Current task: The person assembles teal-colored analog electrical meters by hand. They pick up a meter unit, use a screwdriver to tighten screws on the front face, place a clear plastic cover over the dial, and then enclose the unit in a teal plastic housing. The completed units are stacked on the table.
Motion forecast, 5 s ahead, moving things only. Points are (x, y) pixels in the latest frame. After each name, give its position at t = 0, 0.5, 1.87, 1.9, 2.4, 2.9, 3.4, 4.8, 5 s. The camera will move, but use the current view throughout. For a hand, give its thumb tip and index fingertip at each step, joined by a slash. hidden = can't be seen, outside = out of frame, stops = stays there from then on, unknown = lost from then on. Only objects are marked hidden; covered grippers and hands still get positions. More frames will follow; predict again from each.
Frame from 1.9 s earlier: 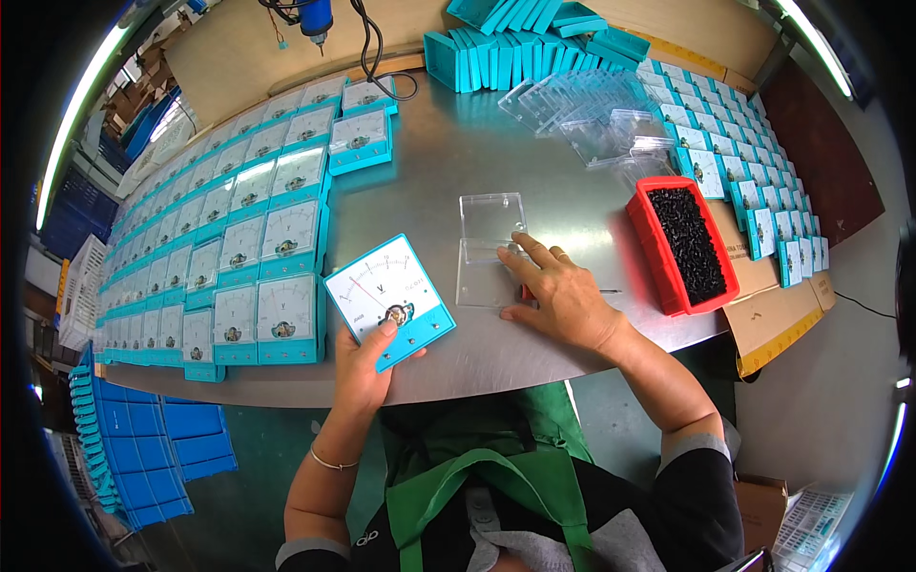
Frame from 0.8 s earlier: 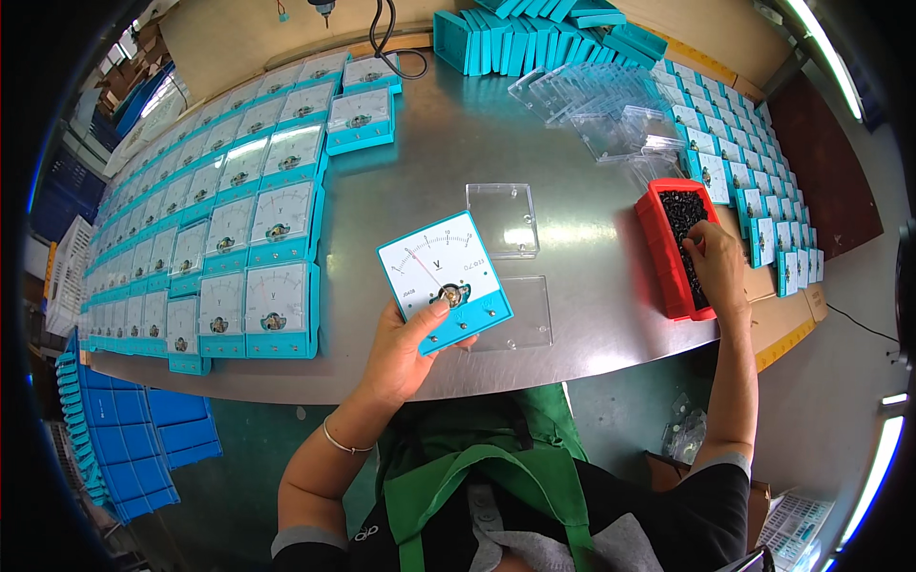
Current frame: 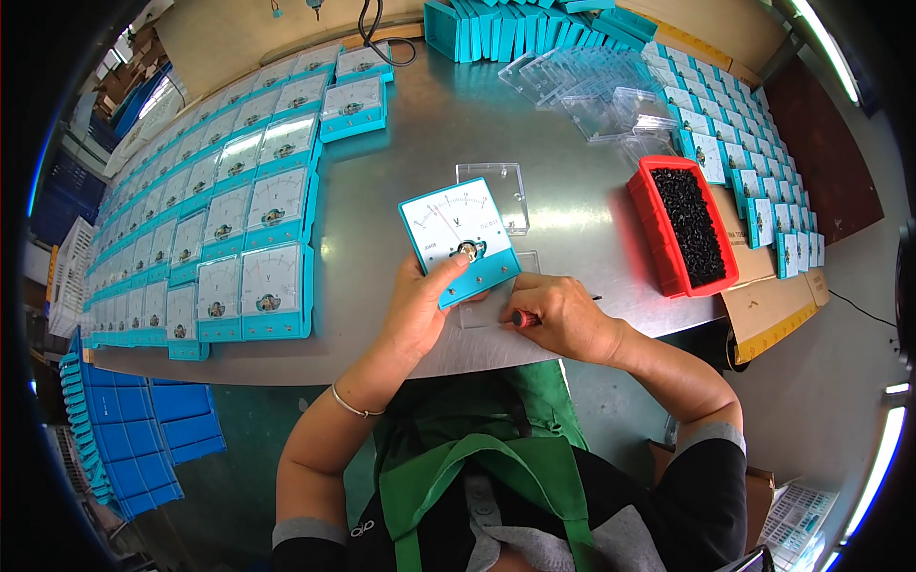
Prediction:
teal analog voltmeter: (458, 242) (440, 240) (439, 244) (439, 245) (418, 245) (383, 264) (457, 292) (473, 312) (472, 315)
clear plastic cover: (494, 293) (494, 293) (494, 293) (494, 293) (493, 290) (518, 276) (454, 272) (474, 298) (472, 301)
red-handled screwdriver: (527, 319) (513, 287) (561, 304) (559, 307) (546, 284) (581, 285) (528, 275) hidden hidden
small black pin: (504, 323) (503, 320) (499, 314) (499, 314) (502, 320) (519, 308) (455, 299) hidden hidden
left hand: (463, 254)/(466, 239) (459, 257)/(459, 241) (455, 261)/(457, 243) (456, 261)/(458, 245) (421, 263)/(427, 244) (387, 283)/(392, 262) (387, 282)/(448, 277) (460, 342)/(476, 306) (454, 341)/(474, 309)
right hand: (518, 323)/(514, 319) (510, 320)/(513, 293) (514, 282)/(521, 273) (511, 284)/(518, 274) (519, 306)/(514, 256) (545, 327)/(545, 257) (490, 321)/(484, 248) (487, 340)/(479, 335) (482, 344)/(474, 331)

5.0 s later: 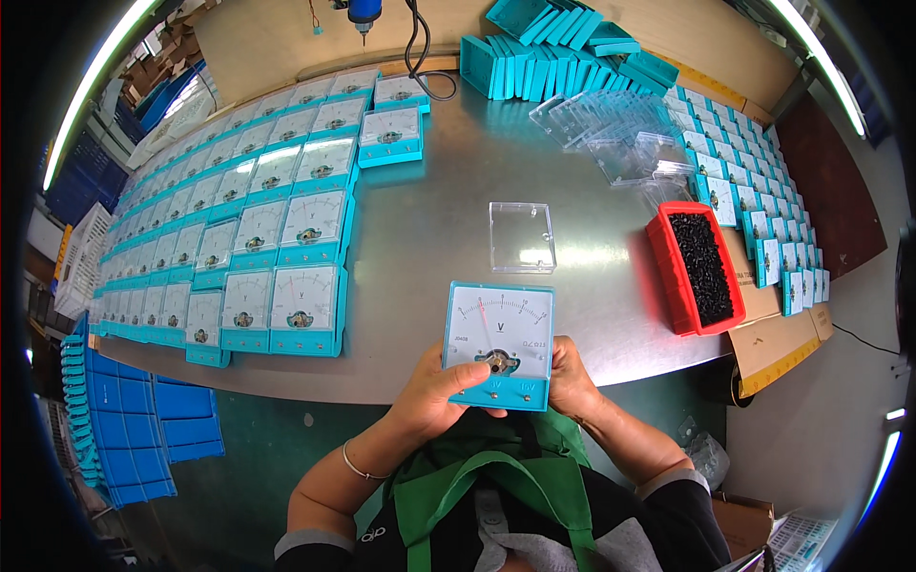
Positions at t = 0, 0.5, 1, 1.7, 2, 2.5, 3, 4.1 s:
teal analog voltmeter: (499, 346) (502, 348) (496, 285) (459, 308) (457, 309) (465, 303) (465, 310) (420, 345)
clear plastic cover: (501, 333) (503, 335) (487, 289) (426, 296) (426, 295) (433, 281) (435, 292) (386, 336)
teal plastic housing: (477, 66) (477, 66) (477, 66) (480, 65) (495, 99) (606, 187) (620, 255) (620, 255)
left hand: (485, 369)/(502, 340) (488, 367)/(507, 343) (504, 328)/(434, 238) (437, 295)/(455, 253) (441, 295)/(456, 251) (449, 281)/(461, 240) (450, 292)/(469, 251) (408, 349)/(412, 276)
right hand: (506, 374)/(499, 361) (511, 377)/(504, 365) (516, 337)/(541, 320) (499, 67)/(507, 47) (532, 92)/(525, 80) (634, 155)/(612, 129) (445, 123)/(442, 79) (541, 218)/(552, 228)

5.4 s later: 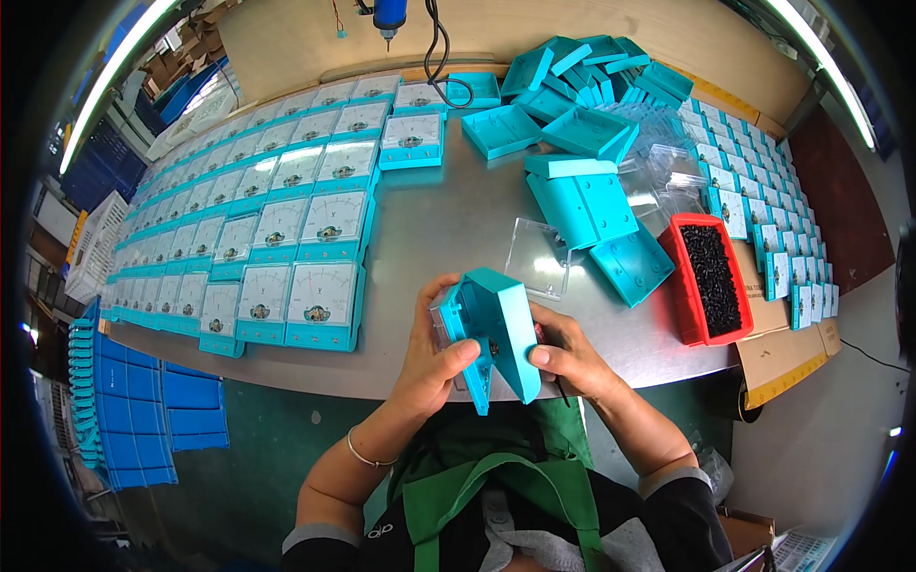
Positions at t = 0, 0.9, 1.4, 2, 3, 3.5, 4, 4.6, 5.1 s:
teal analog voltmeter: (467, 343) (430, 297) (423, 269) (410, 154) (417, 161) stops
teal analog voltmeter: (777, 275) (777, 275) (777, 275) (775, 267) (459, 298) (517, 323) (510, 323) (487, 322) (433, 283)
clear plastic cover: (444, 332) (417, 306) (425, 257) (413, 147) (417, 154) stops
clear plastic cover: (540, 257) (540, 257) (540, 257) (540, 257) (540, 257) (540, 257) (540, 257) (540, 257) (533, 292)
red-handled screwdriver: (545, 337) (532, 338) (524, 291) hidden (574, 295) (596, 290) (599, 290) (557, 277) (568, 327)
teal plastic housing: (504, 332) (445, 284) (443, 286) (427, 170) (418, 183) stops
left hand: (478, 348)/(456, 276) (483, 345)/(411, 257) (438, 331)/(451, 273) (418, 202)/(432, 153) (455, 305)/(473, 287) (508, 339)/(511, 321) (509, 343)/(512, 327) (487, 348)/(487, 326) (427, 304)/(422, 279)
right hand: (529, 358)/(504, 298) (479, 364)/(489, 276) (496, 298)/(499, 265) (755, 279)/(769, 268) (555, 310)/(549, 284) (594, 283)/(586, 268) (599, 272)/(586, 265) (567, 253)/(556, 251) (542, 334)/(545, 327)

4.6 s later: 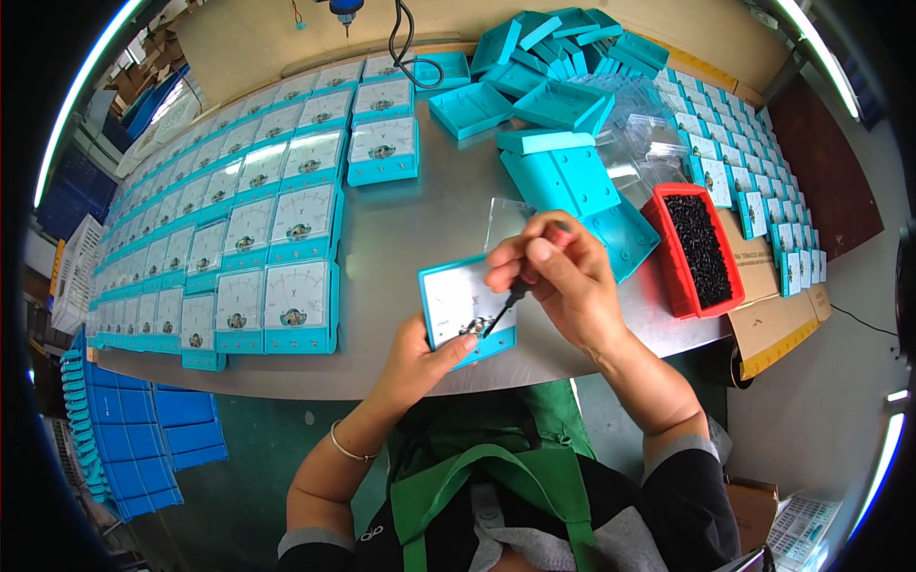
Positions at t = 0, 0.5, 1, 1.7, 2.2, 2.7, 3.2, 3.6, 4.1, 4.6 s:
teal analog voltmeter: (468, 310) (418, 276) (363, 265) (473, 264) (464, 255) (457, 262) (438, 265) (420, 261) (430, 260) (444, 260)
clear plastic cover: (512, 226) (515, 273) (494, 289) (494, 325) stops
red-handled screwdriver: (538, 257) (553, 308) (540, 297) (642, 284) (708, 274) (524, 355) (509, 356) (505, 342) (503, 317) (559, 307)
left hand: (470, 337)/(468, 313) (403, 297)/(396, 270) (345, 293)/(339, 267) (483, 287)/(478, 264) (459, 278)/(455, 254) (470, 269)/(464, 253) (471, 268)/(466, 255) (462, 266)/(458, 254) (458, 267)/(450, 248) (459, 267)/(451, 250)
right hand: (547, 232)/(535, 230) (527, 317)/(529, 309) (520, 326)/(526, 283) (701, 266)/(702, 259) (683, 278)/(681, 268) (519, 357)/(515, 352) (515, 350)/(512, 356) (516, 340)/(509, 346) (504, 337)/(491, 316) (528, 297)/(526, 281)

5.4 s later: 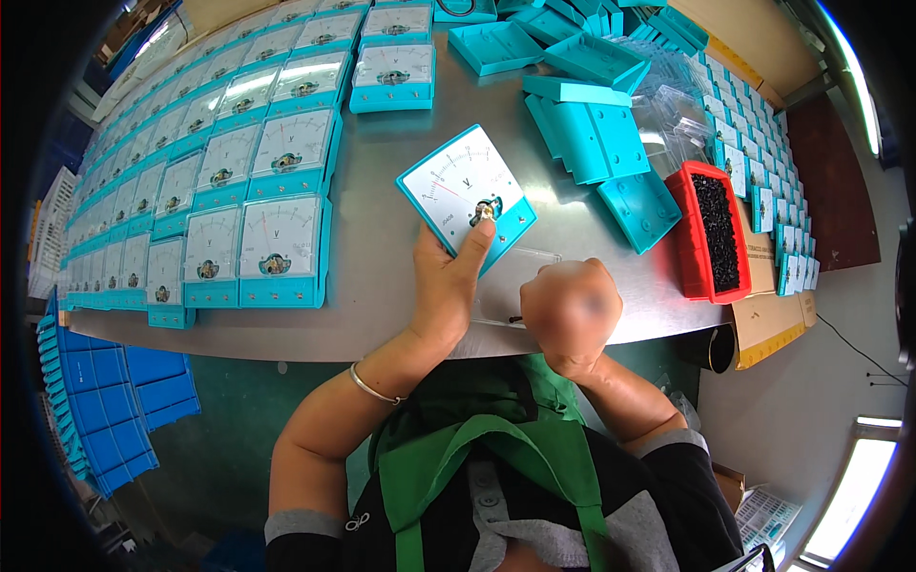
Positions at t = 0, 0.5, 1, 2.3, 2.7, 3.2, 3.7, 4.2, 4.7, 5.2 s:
teal analog voltmeter: (467, 199) (438, 223) (483, 273) (511, 308) (512, 315) (506, 311) (524, 288) (471, 312) (437, 312) (493, 317)
clear plastic cover: (512, 290) (512, 290) (508, 255) (511, 291) (512, 298) (507, 296) (502, 293) (438, 299) (402, 301) (466, 304)
red-handled screwdriver: (581, 306) (586, 279) (586, 279) hidden hidden hidden (567, 363) (644, 267) hidden hidden
teal plastic housing: (640, 209) (640, 209) (640, 209) (640, 209) (640, 209) (640, 209) (640, 209) (622, 212) (526, 263) (542, 294)
small black pin: (512, 319) (512, 319) (509, 288) hidden hidden hidden hidden hidden hidden hidden
left hand: (486, 219)/(478, 207) (447, 250)/(444, 220) (429, 262)/(476, 260) (503, 338)/(514, 295) (497, 342)/(515, 306) (491, 337)/(508, 305) (550, 343)/(477, 218) (482, 335)/(451, 225) (443, 337)/(423, 230) (509, 334)/(473, 230)
right hand: (563, 317)/(558, 313) (552, 304)/(557, 263) (542, 320)/(538, 244) (515, 343)/(504, 330) (514, 343)/(507, 331) (513, 342)/(504, 329) (545, 353)/(571, 340) (628, 250)/(638, 249) (539, 297)/(552, 238) (580, 311)/(531, 255)

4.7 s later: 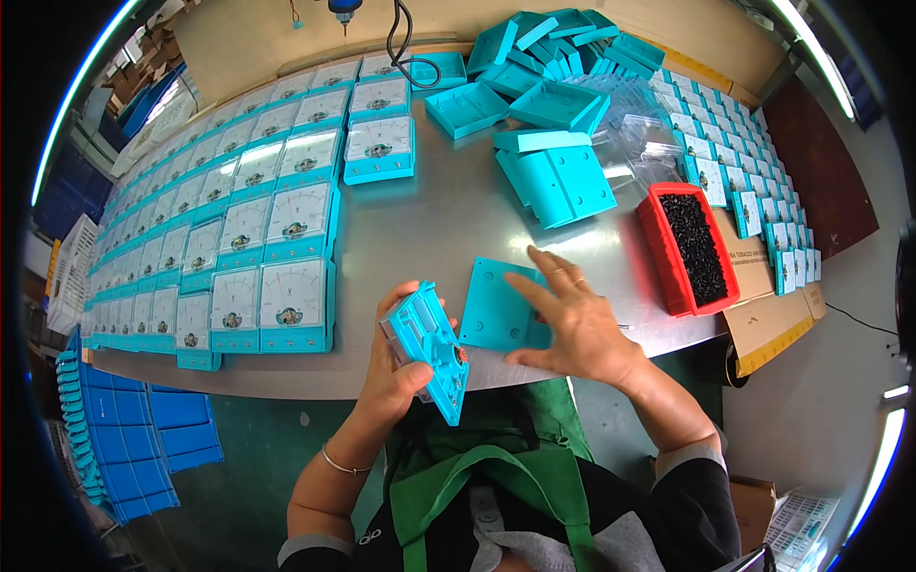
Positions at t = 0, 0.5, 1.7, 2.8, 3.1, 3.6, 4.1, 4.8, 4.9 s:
teal analog voltmeter: (428, 352) (476, 354) (441, 320) (386, 217) stops
teal analog voltmeter: (707, 182) (707, 182) (707, 182) (705, 182) (728, 179) (474, 300) (490, 325) (490, 309) (487, 309)
clear plastic cover: (398, 343) (452, 344) (444, 308) (386, 207) stops
red-handled screwdriver: hidden hidden (506, 280) hidden hidden (555, 305) (568, 284) (621, 238) (635, 177)
teal plastic housing: (508, 306) (520, 331) (460, 346) (385, 244) stops
left hand: (428, 369)/(414, 283) (486, 365)/(456, 281) (466, 385)/(463, 331) (577, 335)/(597, 293) (589, 344)/(603, 294) (467, 308)/(486, 292) (487, 343)/(492, 320) (493, 340)/(495, 315) (487, 335)/(490, 311)
right hand: (524, 335)/(530, 281) (548, 341)/(512, 298) (479, 291)/(482, 279) (694, 198)/(709, 185) (727, 187)/(733, 190) (536, 326)/(535, 298) (585, 271)/(570, 259) (619, 213)/(602, 217) (607, 175)/(607, 178)

